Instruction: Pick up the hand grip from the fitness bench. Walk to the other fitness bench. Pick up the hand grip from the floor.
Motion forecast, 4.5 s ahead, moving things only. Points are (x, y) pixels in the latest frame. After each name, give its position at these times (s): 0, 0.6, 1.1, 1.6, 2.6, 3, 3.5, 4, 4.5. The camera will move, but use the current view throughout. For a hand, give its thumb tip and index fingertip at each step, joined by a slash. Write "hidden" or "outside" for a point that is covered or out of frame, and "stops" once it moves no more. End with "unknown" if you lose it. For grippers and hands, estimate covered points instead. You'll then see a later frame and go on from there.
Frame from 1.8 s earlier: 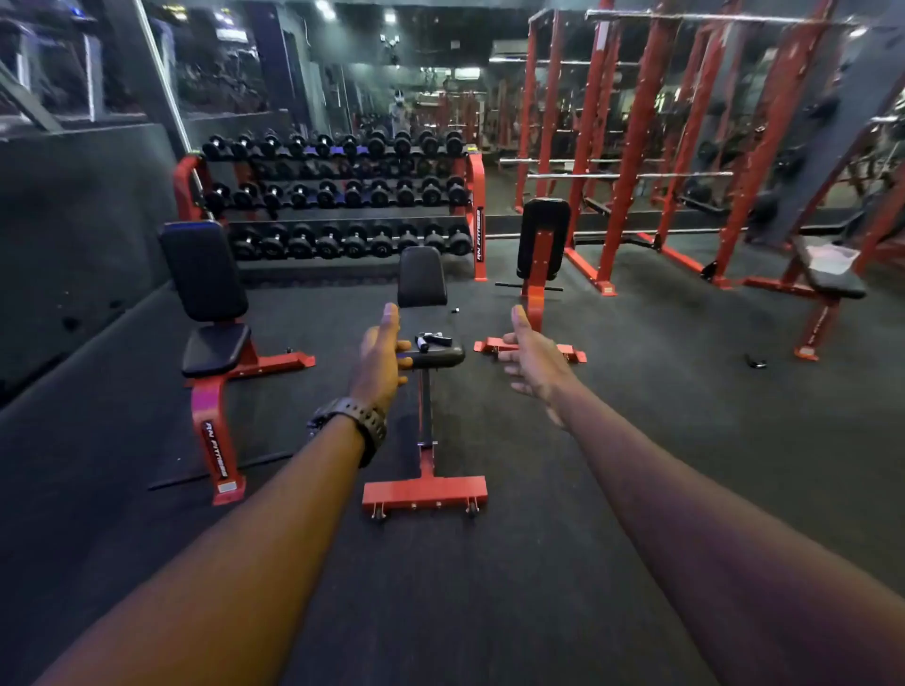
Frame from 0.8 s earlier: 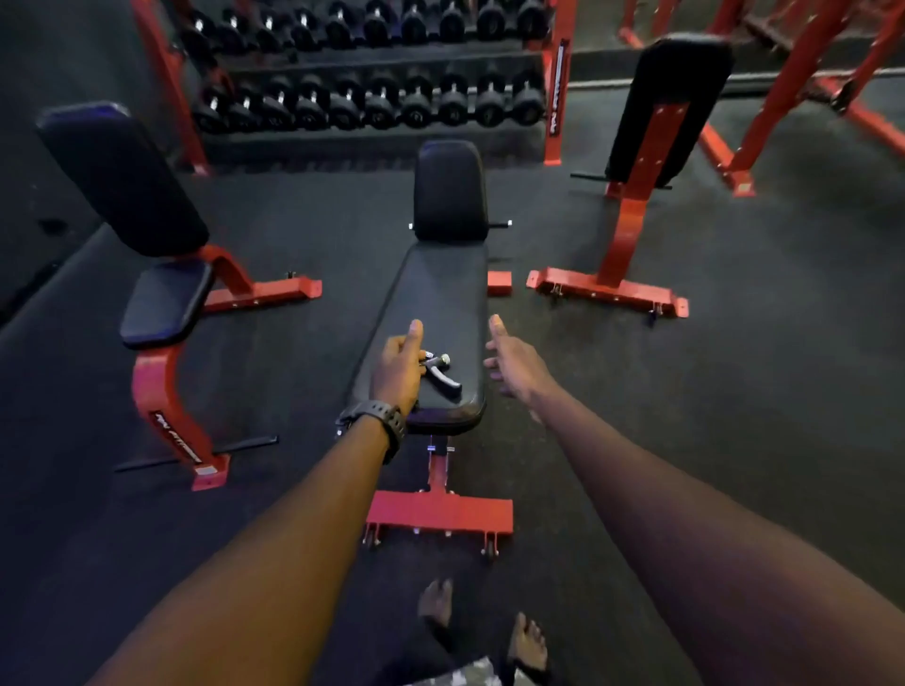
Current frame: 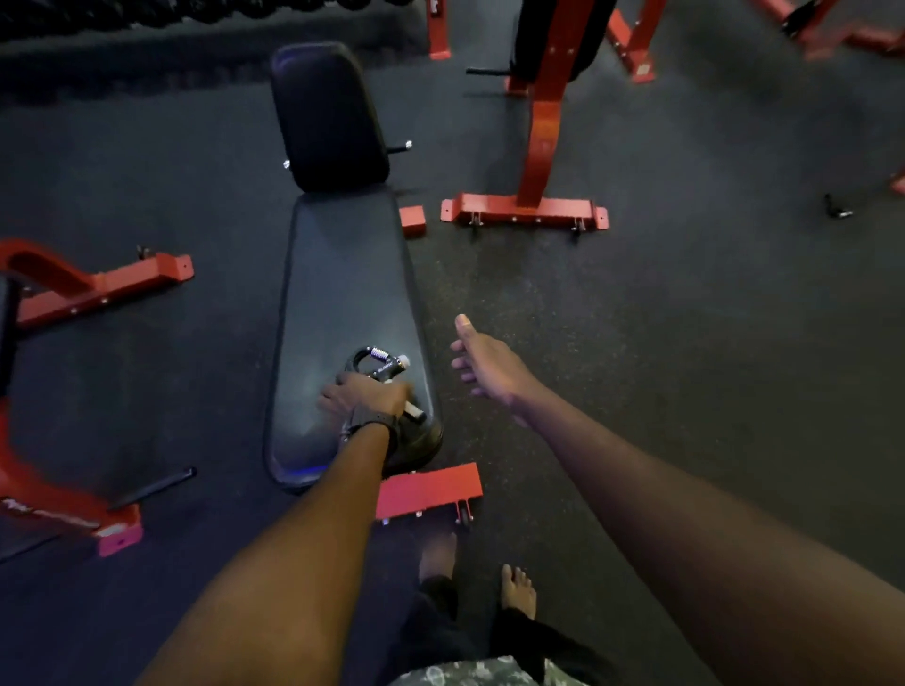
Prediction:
black and cream hand grip with white knob: (385, 376) outside outside outside outside outside outside outside outside
left hand: (410, 386)/(357, 383) outside outside outside outside outside outside outside outside
right hand: (459, 313)/(446, 352) outside unknown

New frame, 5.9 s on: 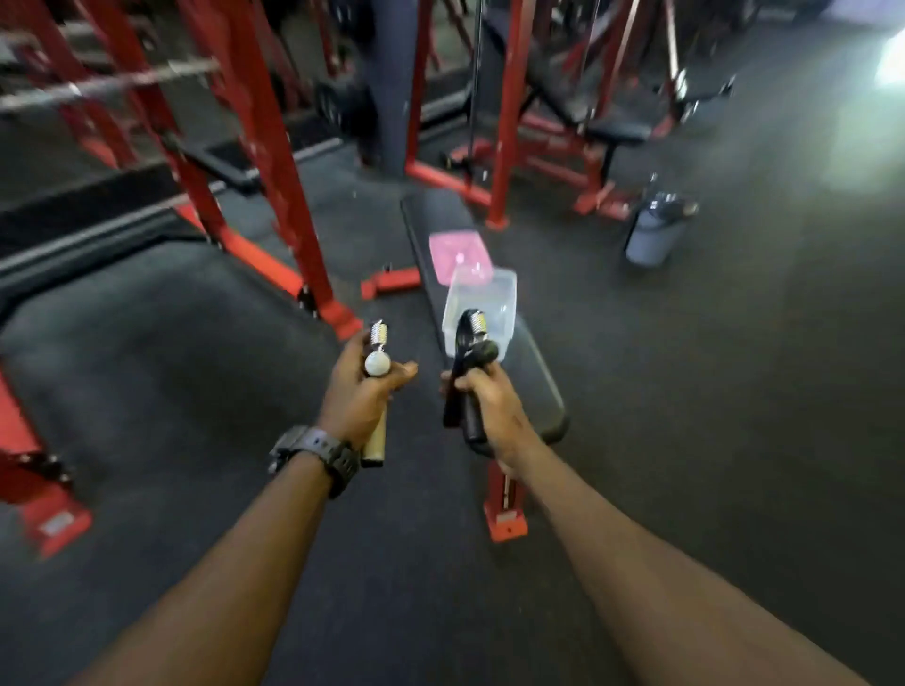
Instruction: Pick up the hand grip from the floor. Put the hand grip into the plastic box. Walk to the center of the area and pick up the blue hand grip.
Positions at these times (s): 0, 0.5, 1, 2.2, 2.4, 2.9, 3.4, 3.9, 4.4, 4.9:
black and cream hand grip with white knob: (376, 392) (405, 279) (445, 265) (443, 305) (434, 313) (480, 321) (481, 332) (477, 332) (477, 332) hidden
black hand grip: (470, 372) (513, 282) (499, 261) (468, 311) (461, 324) (463, 323) (464, 322) (466, 321) (466, 321) hidden
left hand: (413, 365)/(394, 333) (464, 239)/(442, 221) (493, 217)/(472, 223) (450, 298)/(439, 275) (444, 304)/(429, 282) (487, 313)/(476, 297) (487, 314)/(470, 303) (491, 93)/(479, 110) outside unknown
right hand: (454, 375)/(455, 369) (483, 265)/(475, 276) (482, 239)/(475, 251) (460, 321)/(480, 320) (460, 340)/(475, 329) (495, 296)/(490, 298) (488, 297)/(486, 298) (514, 111)/(504, 141) outside/(649, 18) unknown

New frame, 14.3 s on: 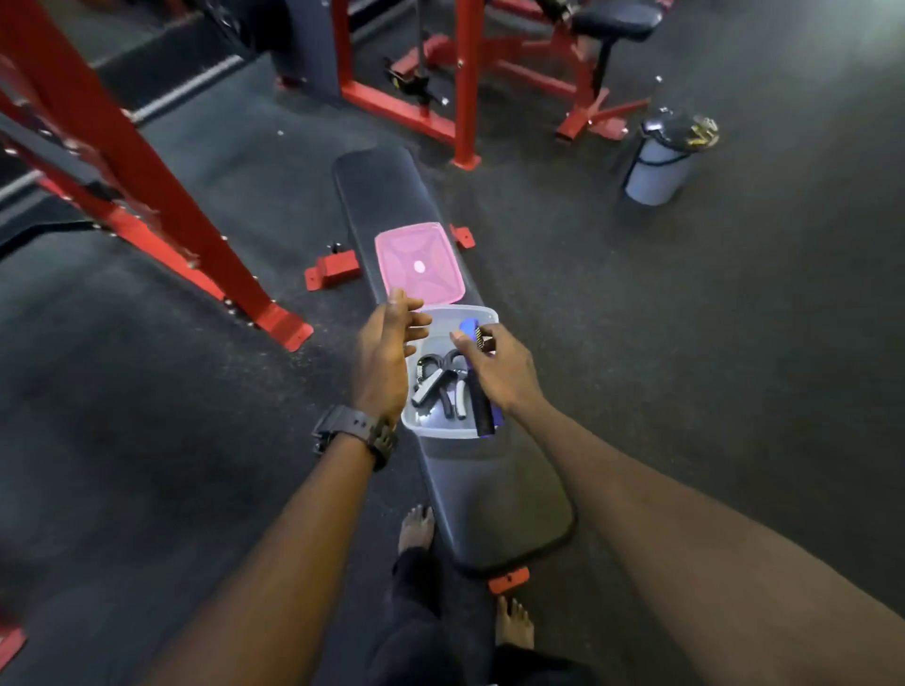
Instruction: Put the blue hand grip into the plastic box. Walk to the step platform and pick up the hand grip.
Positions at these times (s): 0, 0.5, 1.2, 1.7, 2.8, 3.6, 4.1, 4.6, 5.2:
blue hand grip: (479, 373) (446, 376) (559, 394) hidden hidden hidden hidden hidden hidden
left hand: (397, 291)/(428, 310) (400, 292)/(420, 305) outside unknown
right hand: (454, 329)/(470, 342) (424, 369)/(450, 351) outside/(834, 108) unknown

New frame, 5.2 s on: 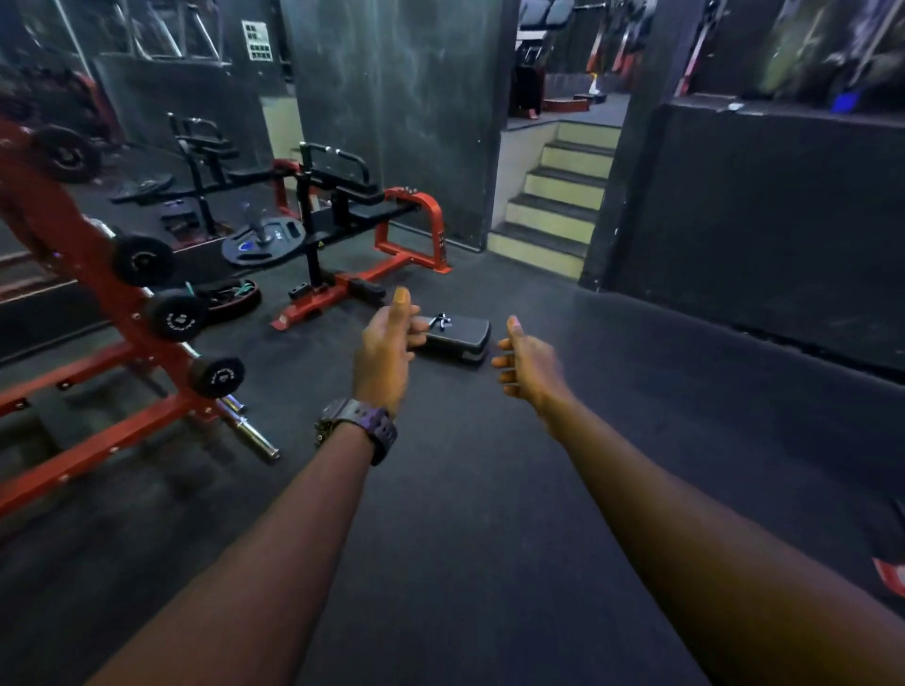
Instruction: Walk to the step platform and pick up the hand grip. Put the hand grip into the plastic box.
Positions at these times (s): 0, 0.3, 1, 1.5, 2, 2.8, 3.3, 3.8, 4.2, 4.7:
gray and black hand grip: (440, 322) (440, 322) (440, 322) (440, 322) (440, 322) (431, 292) (385, 136) (283, 61) (193, 51) (186, 120)
left hand: (402, 292)/(425, 313) (393, 227)/(409, 248) (411, 194)/(419, 209) (415, 194)/(420, 209) (421, 249)/(424, 259) (419, 259)/(423, 267) (361, 111)/(362, 123) (245, 23)/(239, 38) (161, 3)/(140, 24) (256, 34)/(232, 65)
right hand: (511, 319)/(494, 351) (476, 261)/(466, 285) (464, 216)/(459, 231) (451, 225)/(448, 236) (438, 282)/(443, 289) (426, 285)/(433, 285) (371, 129)/(370, 123) (262, 45)/(253, 37) (166, 19)/(141, 7) (194, 74)/(167, 61)

